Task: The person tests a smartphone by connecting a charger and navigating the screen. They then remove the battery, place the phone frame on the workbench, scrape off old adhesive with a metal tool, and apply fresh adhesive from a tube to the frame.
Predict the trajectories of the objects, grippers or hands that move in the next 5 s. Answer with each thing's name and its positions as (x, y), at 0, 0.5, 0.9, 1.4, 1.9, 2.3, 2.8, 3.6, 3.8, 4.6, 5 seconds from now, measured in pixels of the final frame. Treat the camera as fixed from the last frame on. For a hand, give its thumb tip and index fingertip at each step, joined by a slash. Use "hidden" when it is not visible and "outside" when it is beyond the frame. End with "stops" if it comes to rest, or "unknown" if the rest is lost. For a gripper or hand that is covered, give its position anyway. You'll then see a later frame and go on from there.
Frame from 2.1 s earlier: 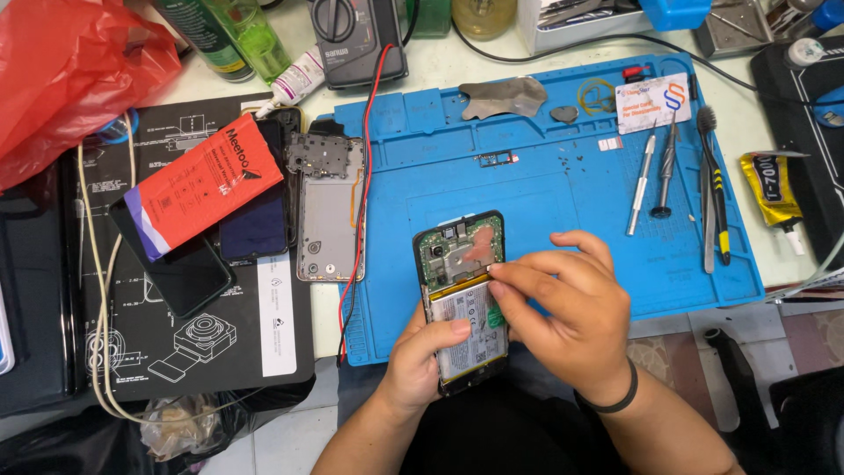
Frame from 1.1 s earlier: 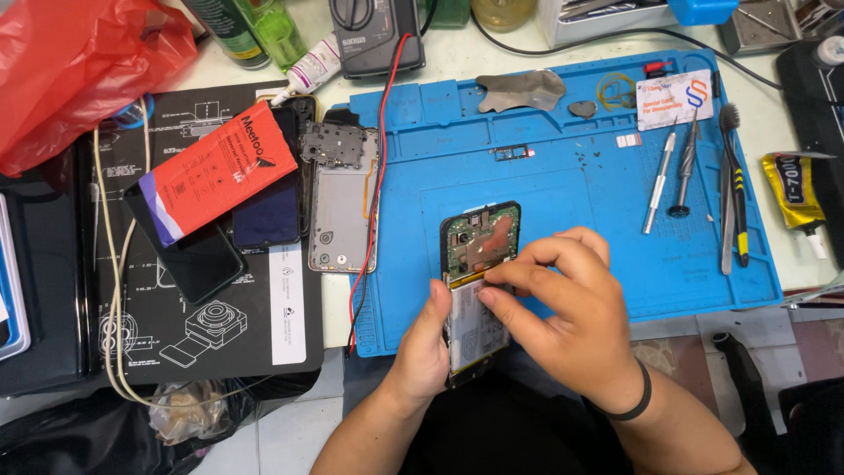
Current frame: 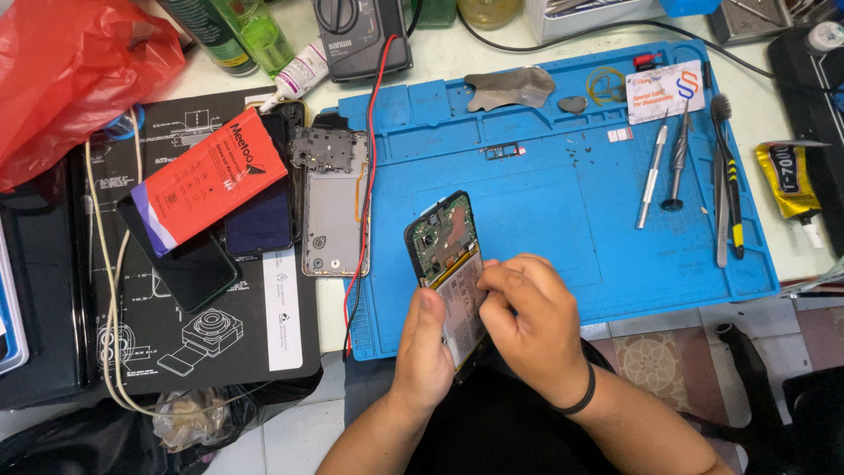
smartphone frame with circuit board: (450, 284) (436, 274) (448, 279) (441, 299) (437, 297) (439, 284) (470, 282) (483, 287) (476, 282) (430, 260) (478, 238)
silver phone battery with yellow edge: (462, 306) (471, 317) (478, 307) (596, 36) (588, 81) (572, 88) stops
left hand: (421, 292)/(464, 261) (414, 300)/(462, 274) (415, 293)/(465, 266) (403, 288)/(467, 260) (410, 285)/(467, 264) (426, 283)/(461, 248) (421, 269)/(482, 254) (438, 268)/(507, 272) (429, 265)/(493, 259) (419, 276)/(442, 227) (436, 272)/(439, 234)
right hand: (493, 284)/(487, 270) (504, 310)/(497, 275) (524, 327)/(523, 306) (607, 12)/outside (601, 58)/(589, 21) (583, 69)/(589, 40) (468, 269)/(466, 246) (484, 270)/(490, 253) (485, 276)/(493, 261) (467, 357)/(472, 306) (523, 327)/(510, 280)

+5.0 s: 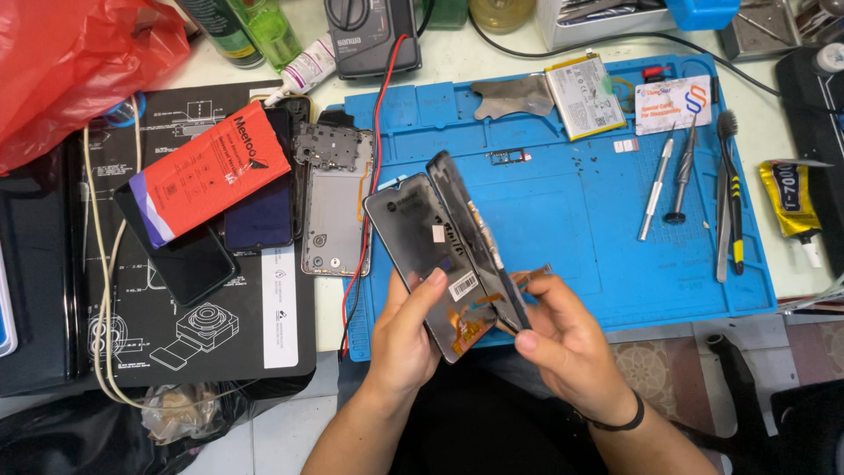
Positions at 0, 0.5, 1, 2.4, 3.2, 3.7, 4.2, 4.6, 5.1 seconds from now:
smartphone frame with circuit board: (480, 243) (560, 233) (548, 262) (464, 284) (526, 271) (532, 280) (525, 284) stops
phone display panel with orange flex cable: (429, 264) (401, 280) (394, 285) (208, 184) (239, 193) stops
left hand: (436, 276)/(441, 237) (392, 311)/(429, 243) (313, 287)/(407, 240) (254, 362)/(260, 320) (446, 324)/(414, 262) (496, 314)/(476, 260) (496, 318)/(487, 262) (496, 315)/(474, 243) (497, 316)/(484, 257)
right hand: (522, 334)/(510, 286) (655, 254)/(587, 242) (605, 250)/(607, 239) (276, 201)/(230, 151) (528, 320)/(522, 234) (556, 326)/(540, 248) (522, 333)/(508, 265) (512, 334)/(495, 270) (526, 323)/(514, 258)

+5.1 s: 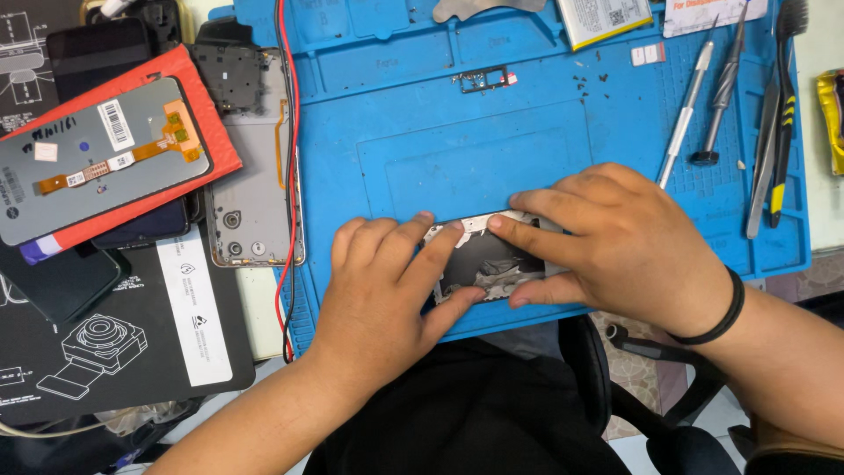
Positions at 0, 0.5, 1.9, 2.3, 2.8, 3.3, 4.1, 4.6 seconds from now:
left hand: (476, 298)/(457, 228) (481, 297)/(472, 231) (461, 319)/(458, 229) (460, 320)/(456, 226) (462, 321)/(455, 229) (460, 321)/(455, 232) (456, 320)/(447, 235) (483, 328)/(487, 259)
right hand: (511, 305)/(495, 225) (510, 302)/(499, 224) (543, 355)/(532, 286) (510, 378)/(483, 303) (492, 379)/(462, 306) (544, 361)/(529, 288) (567, 351)/(560, 280) (651, 177)/(664, 168)

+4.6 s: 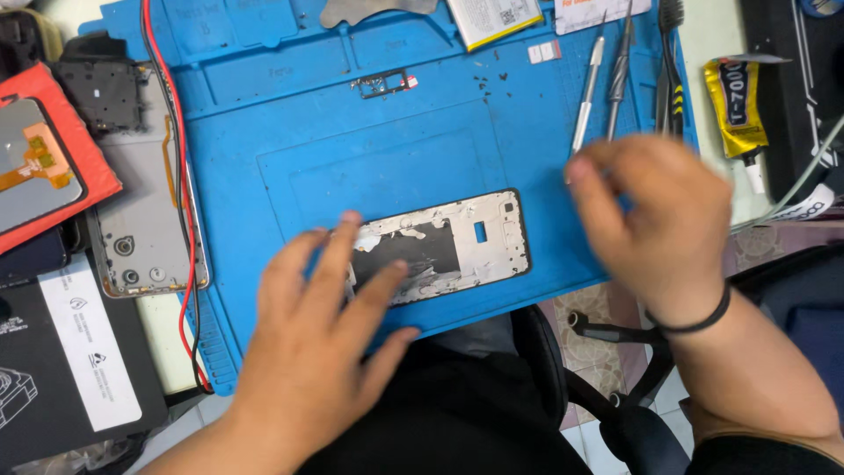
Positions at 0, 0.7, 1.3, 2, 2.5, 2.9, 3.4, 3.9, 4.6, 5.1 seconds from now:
silver craft knife: (587, 99) (605, 163) (534, 260) (523, 250) (563, 245) (590, 247) (583, 254) (559, 256) (552, 246) (563, 242)
left hand: (409, 335)/(402, 265) (456, 341)/(455, 278) (439, 353)/(425, 294) (450, 355)/(459, 287) (450, 359)/(447, 291) (457, 355)/(489, 273) (456, 357)/(454, 277) (438, 363)/(436, 280) (454, 360)/(483, 262) (448, 373)/(445, 280)
right hand: (555, 171)/(565, 161) (619, 190)/(611, 156) (548, 277)/(547, 254) (526, 260)/(536, 242) (565, 255)/(581, 241) (595, 254)/(620, 245) (581, 264)/(604, 249) (559, 267)/(577, 253) (554, 247)/(571, 237) (563, 246)/(581, 237)

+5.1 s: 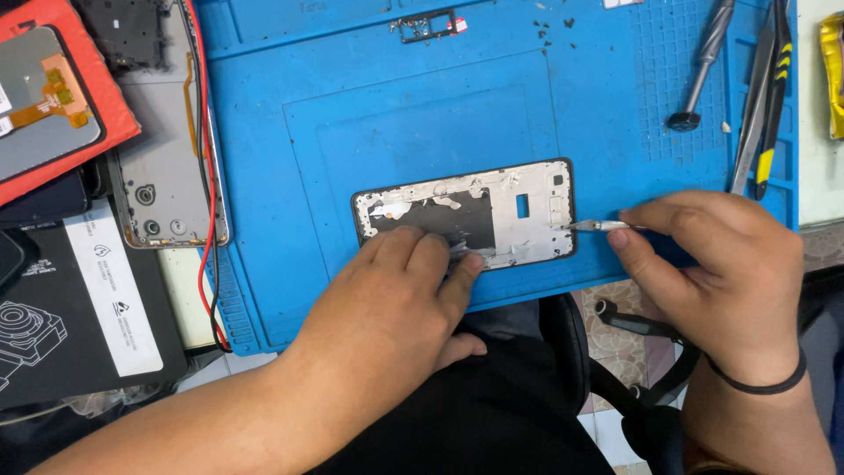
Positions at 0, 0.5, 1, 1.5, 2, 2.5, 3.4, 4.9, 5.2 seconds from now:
silver craft knife: (615, 226) (614, 223) (603, 216) (515, 257) (471, 263) (467, 265) (462, 267) (471, 266) (469, 268)
left hand: (472, 355)/(477, 256) (442, 351)/(416, 263) (424, 353)/(400, 272) (429, 347)/(432, 263) (429, 353)/(412, 270) (429, 353)/(413, 272) (442, 347)/(420, 265) (449, 335)/(411, 259) (451, 332)/(417, 257)
right hand: (614, 230)/(638, 221) (616, 228)/(641, 219) (605, 218)/(625, 210) (517, 264)/(531, 248) (483, 269)/(481, 257) (474, 273)/(478, 260) (466, 274)/(466, 262) (475, 279)/(479, 267) (476, 277)/(480, 267)

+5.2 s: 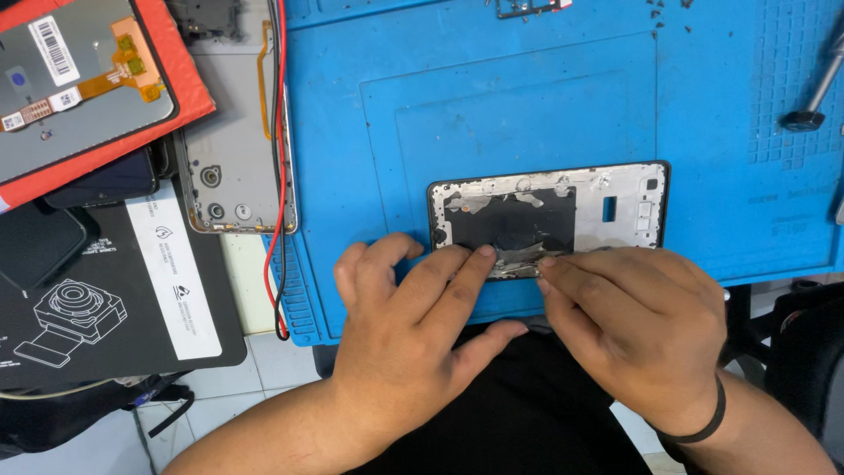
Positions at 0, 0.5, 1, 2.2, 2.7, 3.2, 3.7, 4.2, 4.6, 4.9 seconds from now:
silver craft knife: (541, 268) (544, 323) (546, 269) (535, 267) (534, 269) (532, 268) (538, 270) (530, 268) stops
left hand: (517, 333)/(490, 254) (523, 340)/(504, 293) (504, 329)/(470, 297) (512, 314)/(484, 255) (511, 314)/(498, 263) (507, 311)/(500, 266) (503, 305)/(485, 282) (506, 303)/(498, 266) (506, 300)/(479, 256) (506, 301)/(485, 261)
right hand: (547, 277)/(555, 268) (545, 325)/(572, 315) (551, 275)/(564, 265) (540, 270)/(550, 269) (536, 272)/(550, 274) (536, 274)/(546, 266) (544, 277)/(556, 270) (531, 275)/(541, 267) (538, 278)/(547, 270) (530, 276)/(543, 270)

